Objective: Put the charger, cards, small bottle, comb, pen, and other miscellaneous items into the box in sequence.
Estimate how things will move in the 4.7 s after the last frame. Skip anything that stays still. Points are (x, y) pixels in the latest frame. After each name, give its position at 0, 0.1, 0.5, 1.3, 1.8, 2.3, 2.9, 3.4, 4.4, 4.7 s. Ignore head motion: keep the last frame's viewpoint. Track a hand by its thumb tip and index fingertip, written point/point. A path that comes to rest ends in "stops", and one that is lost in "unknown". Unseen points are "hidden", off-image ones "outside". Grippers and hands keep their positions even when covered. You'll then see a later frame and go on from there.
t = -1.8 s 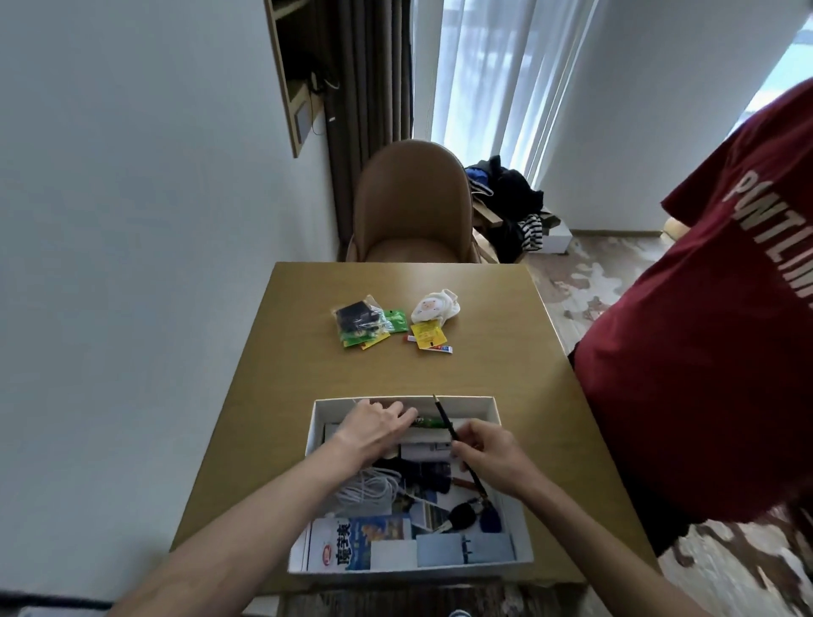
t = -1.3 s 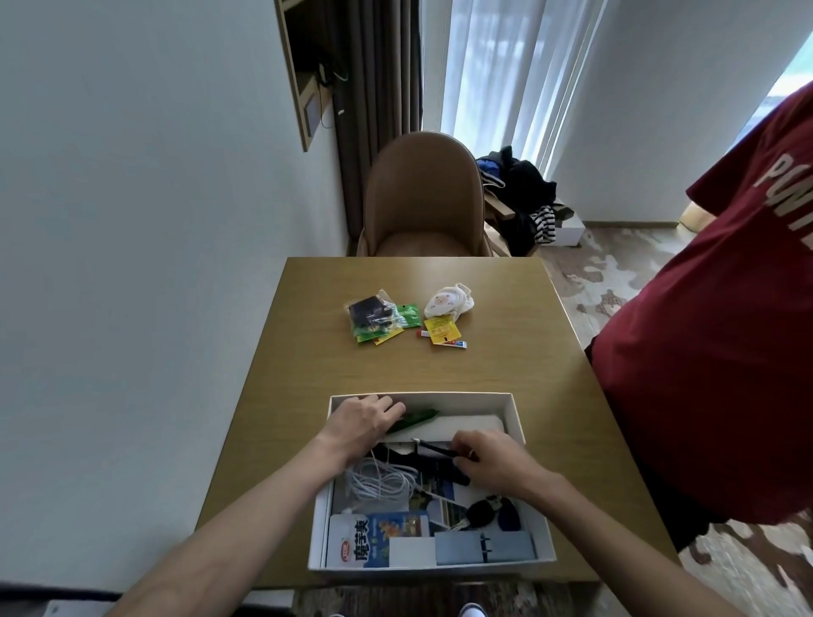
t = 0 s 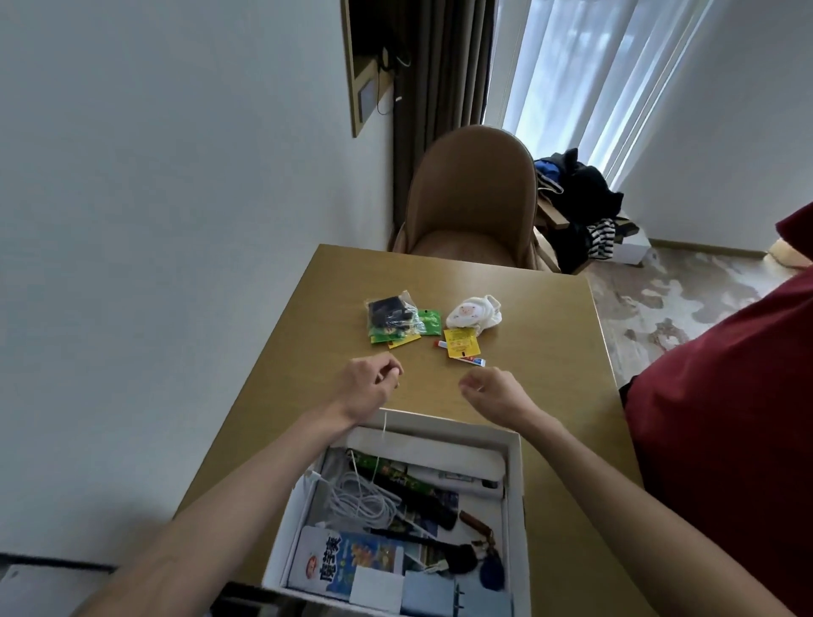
yellow sachet: (461, 342) (461, 342) (457, 339) (503, 366) (468, 392) (386, 514) (328, 559) stops
small red and blue stick pack: (471, 360) (471, 360) (466, 356) (455, 349) (431, 358) (369, 465) (361, 458) (446, 486) (439, 490) (439, 490)
small white tube with orange cap: (443, 343) (443, 343) (443, 343) (443, 343) (443, 343) (443, 343) (443, 343) (443, 343) (471, 367) (469, 377)
left hand: (397, 369)/(403, 374) (404, 361)/(408, 367) (420, 351)/(423, 355) (448, 350)/(444, 346) (423, 371)/(423, 369) (360, 472)/(361, 466) (350, 461)/(352, 456) (431, 492)/(436, 481) (411, 348)/(415, 344) (394, 326)/(386, 295)
right hand: (463, 386)/(459, 392) (461, 378)/(457, 384) (458, 335)/(479, 338) (515, 364)/(514, 369) (487, 390)/(487, 393) (394, 502)/(391, 504) (365, 520)/(381, 531) (461, 487)/(458, 484) (478, 364)/(480, 361) (470, 371)/(473, 367)

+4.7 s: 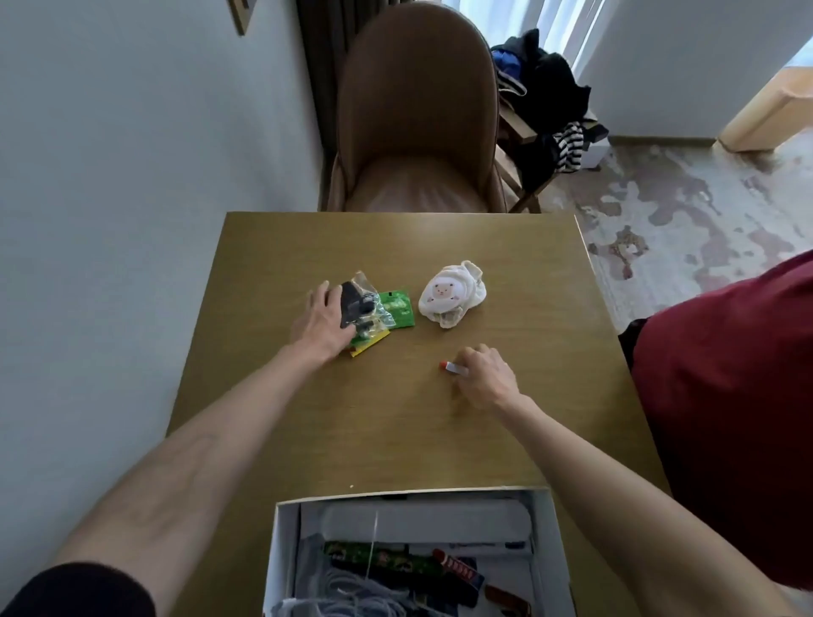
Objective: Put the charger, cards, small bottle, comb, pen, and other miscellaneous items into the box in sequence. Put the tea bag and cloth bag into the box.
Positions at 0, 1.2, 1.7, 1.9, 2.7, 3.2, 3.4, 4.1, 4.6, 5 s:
small white tube with orange cap: (455, 369) (462, 505) hidden hidden hidden hidden hidden hidden hidden hidden
black charger in clear plastic bag: (356, 307) (408, 533) (421, 572) (436, 604) (478, 609) stops
green Lipton tea bag: (343, 343) (343, 343) (343, 343) (343, 343) (343, 343) (343, 343) (343, 343) (335, 353) (271, 390) (243, 522)
yellow Lipton tea bag: (370, 342) (370, 342) (370, 342) (370, 342) (370, 342) (370, 342) (370, 342) (360, 336) (347, 348) (315, 474)
left hand: (354, 328)/(335, 286) outside/(397, 505) outside/(405, 556) outside/(427, 579) (390, 585)/(404, 560) (393, 481)/(398, 471) (362, 415)/(368, 410) (337, 364)/(323, 351) (254, 398)/(261, 399) (281, 551)/(255, 507)
right hand: (459, 372)/(461, 362) (488, 556)/(488, 547) (464, 569)/(469, 568) outside/(438, 576) (494, 587)/(494, 567) (505, 475)/(488, 464) (471, 406)/(459, 405) (369, 340)/(383, 324) (349, 349)/(357, 353) (317, 505)/(326, 458)

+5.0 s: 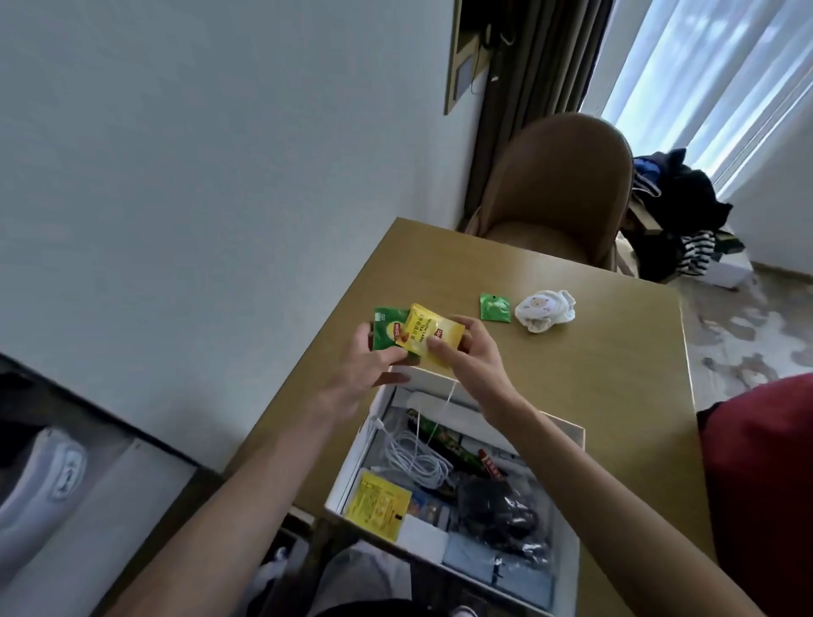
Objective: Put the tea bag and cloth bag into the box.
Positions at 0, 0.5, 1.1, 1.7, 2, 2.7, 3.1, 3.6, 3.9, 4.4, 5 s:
green Lipton tea bag: (391, 331) (373, 376) hidden hidden hidden hidden hidden hidden hidden hidden hidden
yellow Lipton tea bag: (431, 335) (406, 392) (379, 504) stops
bright green sachet: (495, 308) (495, 308) (495, 308) (495, 308) (495, 308) (495, 308) (495, 308) (497, 308) (502, 305) (422, 365) (378, 480)
white cloth pouch with bear print: (542, 309) (542, 309) (542, 309) (542, 309) (542, 309) (542, 309) (541, 307) (545, 305) (545, 314) (478, 383) (479, 451)
left hand: (407, 350)/(396, 332) (381, 395)/(390, 389) (362, 378)/(375, 369) (394, 362)/(403, 362) (392, 369)/(407, 357) (459, 327)/(467, 330) (486, 319)/(471, 311) (498, 314)/(480, 309) (499, 307)/(495, 302) (418, 362)/(422, 366) (384, 458)/(388, 458)
right hand: (432, 339)/(442, 324) (395, 400)/(405, 360) (371, 488)/(372, 473) (366, 496)/(375, 480) (365, 486)/(383, 468) (531, 331)/(529, 340) (554, 297)/(572, 300) (564, 295)/(566, 302) (570, 304)/(576, 297) (481, 396)/(478, 372) (497, 448)/(487, 449)

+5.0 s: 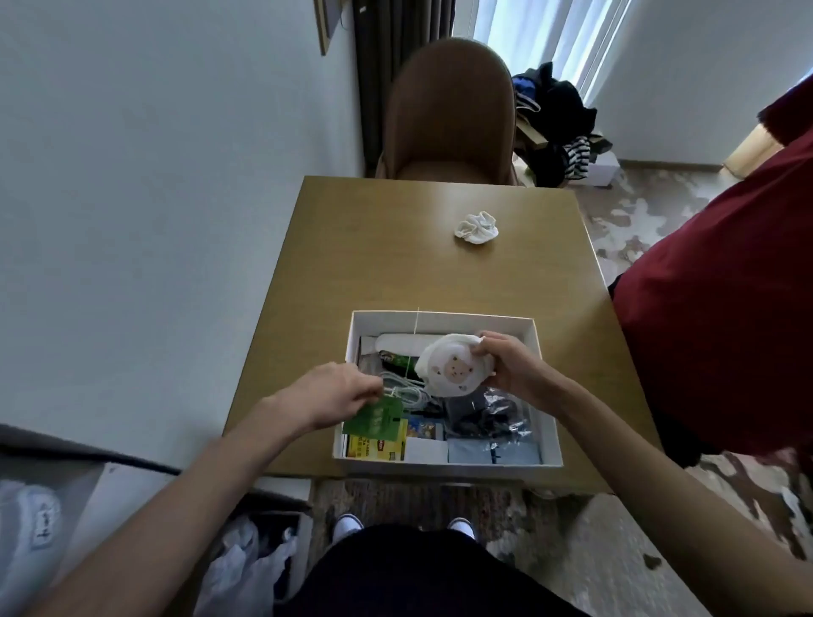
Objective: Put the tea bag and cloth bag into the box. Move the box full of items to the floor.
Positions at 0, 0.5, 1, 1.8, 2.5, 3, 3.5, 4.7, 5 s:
white cardboard box: (446, 392) (446, 392) (446, 392) (446, 392) (446, 392) (446, 392) (447, 394) (678, 365) (728, 349)
bright green sachet: (375, 417) (380, 439) stops
white cloth pouch with bear print: (453, 365) (475, 341) (485, 362) (486, 374) stops
small ruffled white cloth pouch: (476, 228) (476, 228) (476, 228) (475, 228) (478, 289) (477, 359) stops
left hand: (375, 396)/(378, 396) (383, 415)/(381, 412) (435, 319)/(442, 315) (420, 261)/(425, 266) (386, 290)/(387, 297) (353, 342)/(350, 307) (349, 378)/(345, 381) (603, 332)/(598, 334) (658, 321)/(663, 320)
right hand: (471, 353)/(463, 357) (490, 350)/(483, 343) (506, 340)/(496, 338) (469, 250)/(468, 232) (487, 285)/(488, 279) (512, 355)/(516, 348) (521, 373)/(555, 342) (793, 387)/(797, 393) outside

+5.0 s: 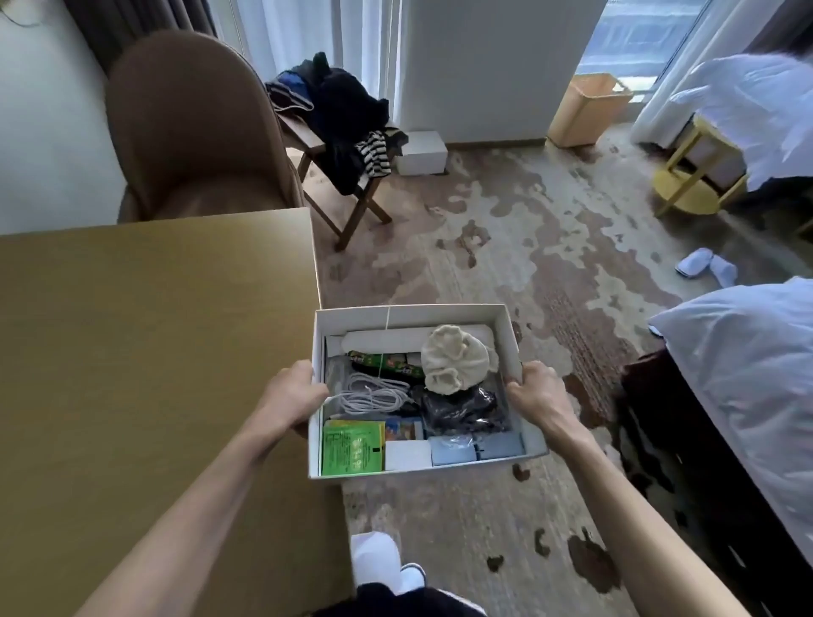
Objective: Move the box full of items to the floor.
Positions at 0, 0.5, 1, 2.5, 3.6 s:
white cardboard box: (422, 392) (501, 291) (526, 202) (468, 73) (428, 137)
left hand: (313, 389)/(311, 391) (431, 269)/(427, 271) (479, 173)/(475, 177) (445, 52)/(440, 54) (402, 121)/(401, 122)
right hand: (516, 384)/(517, 391) (580, 281)/(585, 283) (591, 188)/(592, 192) (501, 51)/(501, 55) (452, 119)/(453, 123)

